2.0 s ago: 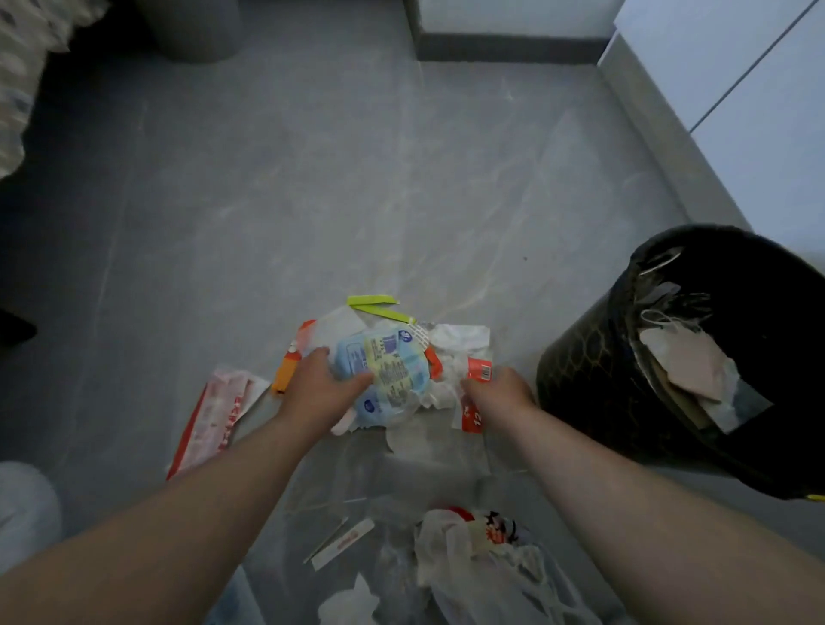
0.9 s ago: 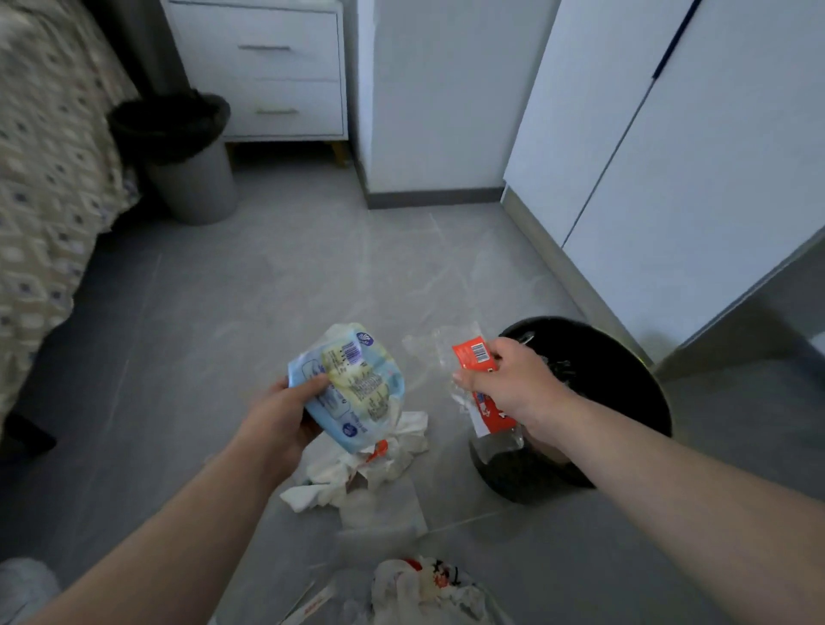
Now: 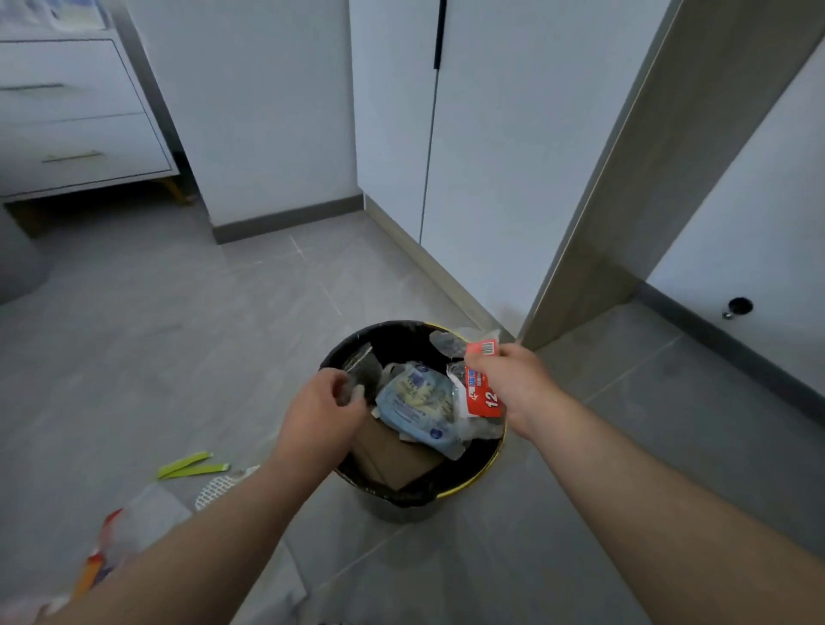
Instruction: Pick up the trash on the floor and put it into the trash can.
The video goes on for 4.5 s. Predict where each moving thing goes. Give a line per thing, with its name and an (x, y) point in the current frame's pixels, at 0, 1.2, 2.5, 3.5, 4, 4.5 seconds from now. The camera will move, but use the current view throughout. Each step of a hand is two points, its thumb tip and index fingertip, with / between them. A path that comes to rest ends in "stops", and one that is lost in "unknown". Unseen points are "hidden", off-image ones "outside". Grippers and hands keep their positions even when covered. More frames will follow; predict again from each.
clear wrapper with red barcode label: (480, 381) (417, 434) (417, 434) hidden hidden hidden
long red and white wrapper: outside outside outside (412, 407) (448, 463) (448, 463)
translucent white plastic sheet: (275, 586) (275, 586) (215, 570) (486, 306) (417, 368) (375, 430)
left hand: (363, 392)/(349, 376) (67, 595)/(73, 586) outside (405, 383)/(406, 383) (363, 400)/(336, 375) (372, 458)/(319, 378)
right hand: (461, 354)/(468, 356) (217, 492)/(230, 492) (238, 565)/(241, 565) (505, 316)/(510, 311) (439, 374)/(451, 370) (385, 464)/(390, 430)

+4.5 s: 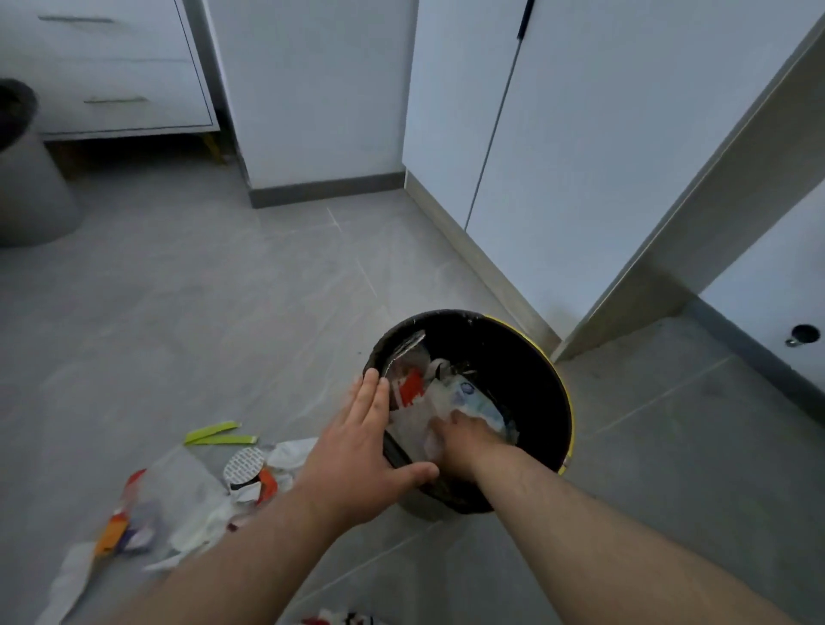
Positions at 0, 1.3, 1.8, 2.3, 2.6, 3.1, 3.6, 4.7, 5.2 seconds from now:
translucent white plastic sheet: (419, 423) (457, 413) (457, 413) (457, 413) (457, 413) (457, 413) (457, 413) hidden hidden
white paper strip: (68, 580) (68, 580) (63, 585) (61, 623) (52, 596) (129, 476) (475, 427) hidden hidden
crumpled white and orange wrapper: (267, 469) (267, 469) (264, 491) (252, 519) (247, 496) (314, 384) (562, 341) (420, 415) (434, 423)
left hand: (435, 458)/(379, 363) (80, 606)/(54, 589) outside/(53, 617) (51, 610)/(66, 593) (35, 576)/(50, 554) (110, 453)/(113, 430) (458, 390)/(452, 385) (431, 464)/(382, 375) (266, 476)/(213, 366)
right hand: (430, 460)/(433, 424) (227, 508)/(256, 457) (234, 531)/(247, 494) (253, 498)/(263, 509) (251, 470)/(249, 483) (310, 328)/(330, 361) (590, 280)/(582, 322) (422, 464)/(428, 421) (338, 386)/(353, 364)

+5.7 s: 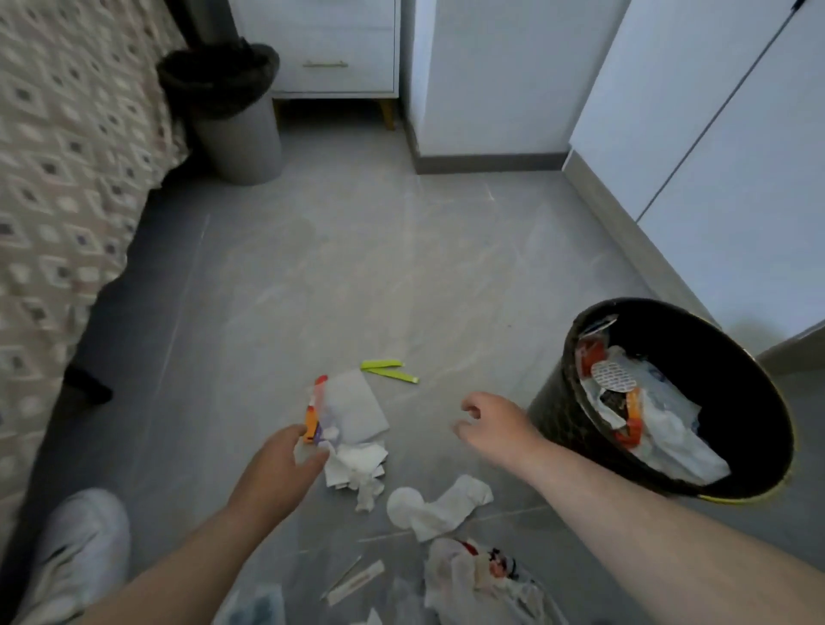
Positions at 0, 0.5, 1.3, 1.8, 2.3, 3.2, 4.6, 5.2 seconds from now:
bunch of tissue and translucent packaging: (351, 423) (355, 417) (328, 401) (513, 336) (658, 405) (632, 407) stops
round white pad with tissue: (436, 508) (415, 501) (434, 424) (665, 339) (754, 381) (600, 382) hidden hidden
orange wrapper with small tissue wad: (313, 415) (313, 415) (313, 415) (313, 415) (313, 415) (313, 415) (313, 415) (343, 502)
white plastic shopping bag: (483, 584) (483, 584) (483, 584) (483, 584) (483, 584) (483, 584) (483, 584) (461, 562)
left hand: (325, 450)/(316, 434) (377, 476)/(365, 408) (336, 404)/(333, 401) (531, 347)/(520, 331) (673, 405)/(640, 389) (645, 438)/(595, 334) (299, 495)/(281, 482) (376, 521)/(336, 482)
right hand: (454, 423)/(460, 408) (394, 512)/(421, 462) (433, 422)/(430, 407) (693, 341)/(691, 313) (806, 384)/(793, 360) (589, 402)/(646, 362) (484, 559)/(497, 535) (477, 582)/(474, 535)

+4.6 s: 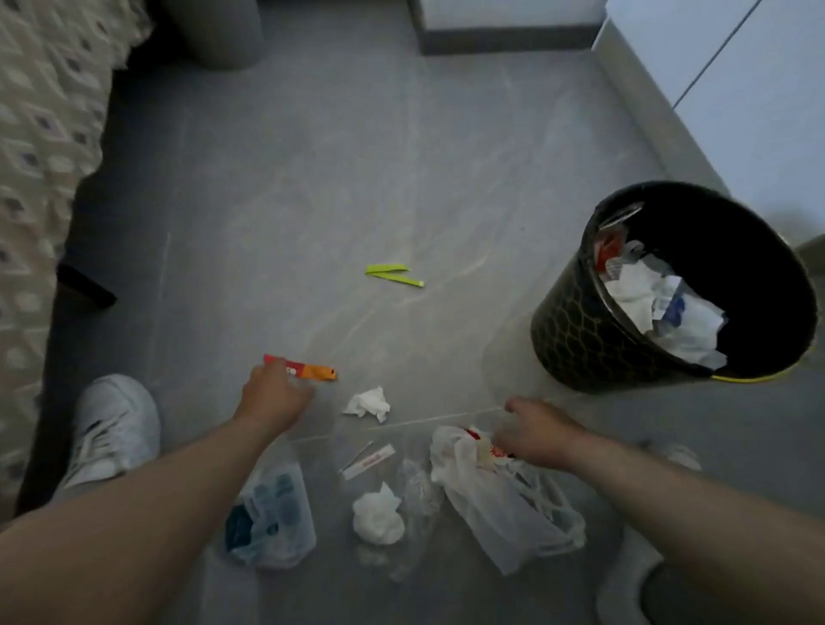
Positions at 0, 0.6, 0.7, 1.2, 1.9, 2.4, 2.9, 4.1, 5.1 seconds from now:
orange wrapper with small tissue wad: (307, 370) (352, 396) (360, 402) (363, 349) (681, 235) (686, 277) hidden hidden hidden
white plastic shopping bag: (500, 496) (464, 441) (464, 437) (459, 344) outside outside (664, 291) (660, 279) (660, 279)
white and teal plastic packet: (271, 513) (271, 513) (271, 513) (271, 513) (271, 513) (271, 513) (271, 513) (271, 513) (300, 489)
square white tissue with paper sleeve: hidden hidden hidden (456, 410) (465, 409) (465, 409) (465, 409) (465, 409) (358, 471)
left hand: (309, 387)/(291, 376) (385, 411)/(345, 379) (376, 410)/(356, 395) (359, 354)/(360, 350) (658, 240)/(660, 247) (688, 262)/(678, 228) (654, 308)/(612, 211) (310, 428)/(283, 428) (291, 461)/(282, 456)
right hand: (488, 440)/(501, 422) (480, 461)/(478, 424) (478, 449)/(476, 426) (466, 359)/(459, 349) outside outside (649, 287)/(654, 231) (454, 355)/(456, 332) (397, 488)/(385, 474)

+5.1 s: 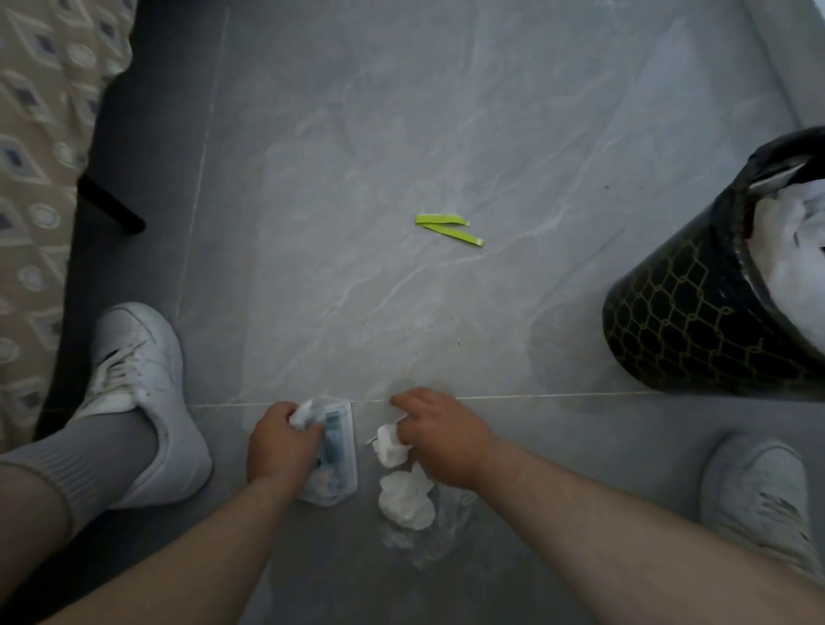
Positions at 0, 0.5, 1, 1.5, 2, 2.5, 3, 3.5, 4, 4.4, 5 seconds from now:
white and teal plastic packet: (325, 448) (328, 437) (395, 287) outside (742, 281) (742, 281) hidden hidden hidden hidden hidden
square white tissue with paper sleeve: (391, 443) (398, 431) (572, 229) outside outside (747, 284) (782, 255) (805, 286) stops
crumpled white tissue ball: (406, 497) (406, 497) (406, 497) (406, 497) (406, 497) (406, 497) (406, 497) (406, 497) (415, 497) (414, 478) (404, 372)
clear crinkled plastic wrap: (436, 526) (436, 526) (436, 526) (436, 526) (436, 526) (436, 526) (436, 526) (436, 526) (434, 533) (435, 507) (489, 405)
left hand: (319, 423)/(310, 416) (322, 414)/(307, 404) (384, 257)/(371, 254) outside outside (810, 328)/(798, 167) outside (469, 418)/(436, 314) (425, 526)/(415, 426) (409, 475)/(409, 464) (420, 361)/(411, 362)
right hand: (432, 468)/(420, 451) (416, 425)/(409, 412) (573, 242)/(591, 222) outside outside (735, 320)/(737, 287) (805, 283)/(824, 233) (544, 366)/(533, 317) (447, 510)/(443, 450) (456, 478)/(454, 474) (531, 382)/(544, 382)

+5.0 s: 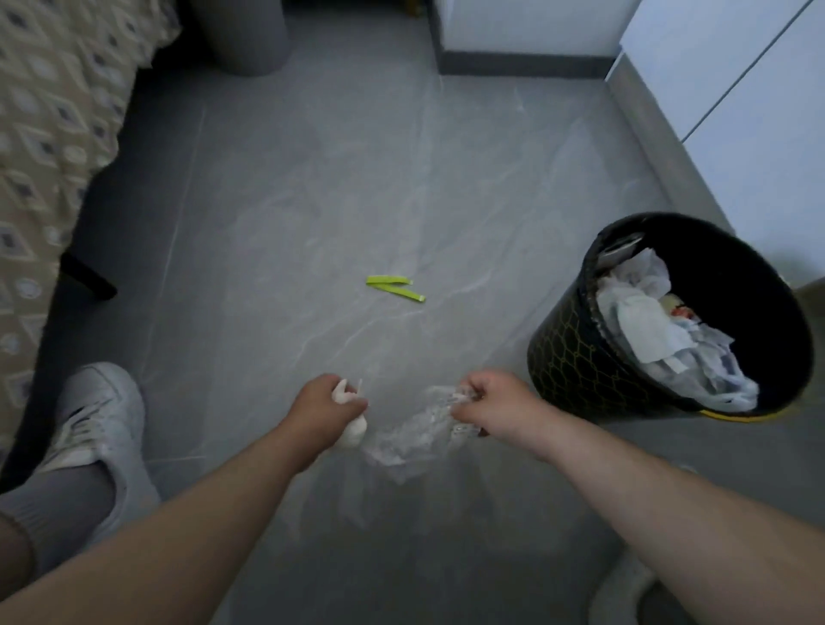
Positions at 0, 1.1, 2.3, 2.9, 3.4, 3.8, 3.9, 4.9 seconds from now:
crumpled white tissue ball: (348, 412) (686, 321) hidden hidden hidden hidden hidden hidden
clear crinkled plastic wrap: (419, 436) (730, 307) (632, 319) (643, 328) stops
lime green stick wrapper: (392, 286) (392, 286) (392, 286) (392, 286) (392, 286) (397, 287) (393, 288) (717, 279)
left hand: (363, 402)/(355, 403) (690, 264)/(673, 273) (654, 336)/(608, 234) (381, 309)/(363, 276) (389, 295)/(392, 267) (373, 294)/(379, 294) (371, 296)/(377, 297) (681, 277)/(698, 281)
right hand: (454, 414)/(461, 412) outside (676, 306)/(674, 280) (512, 267)/(506, 248) (436, 313)/(453, 286) (425, 346)/(447, 295) (427, 345)/(448, 296) outside/(824, 289)

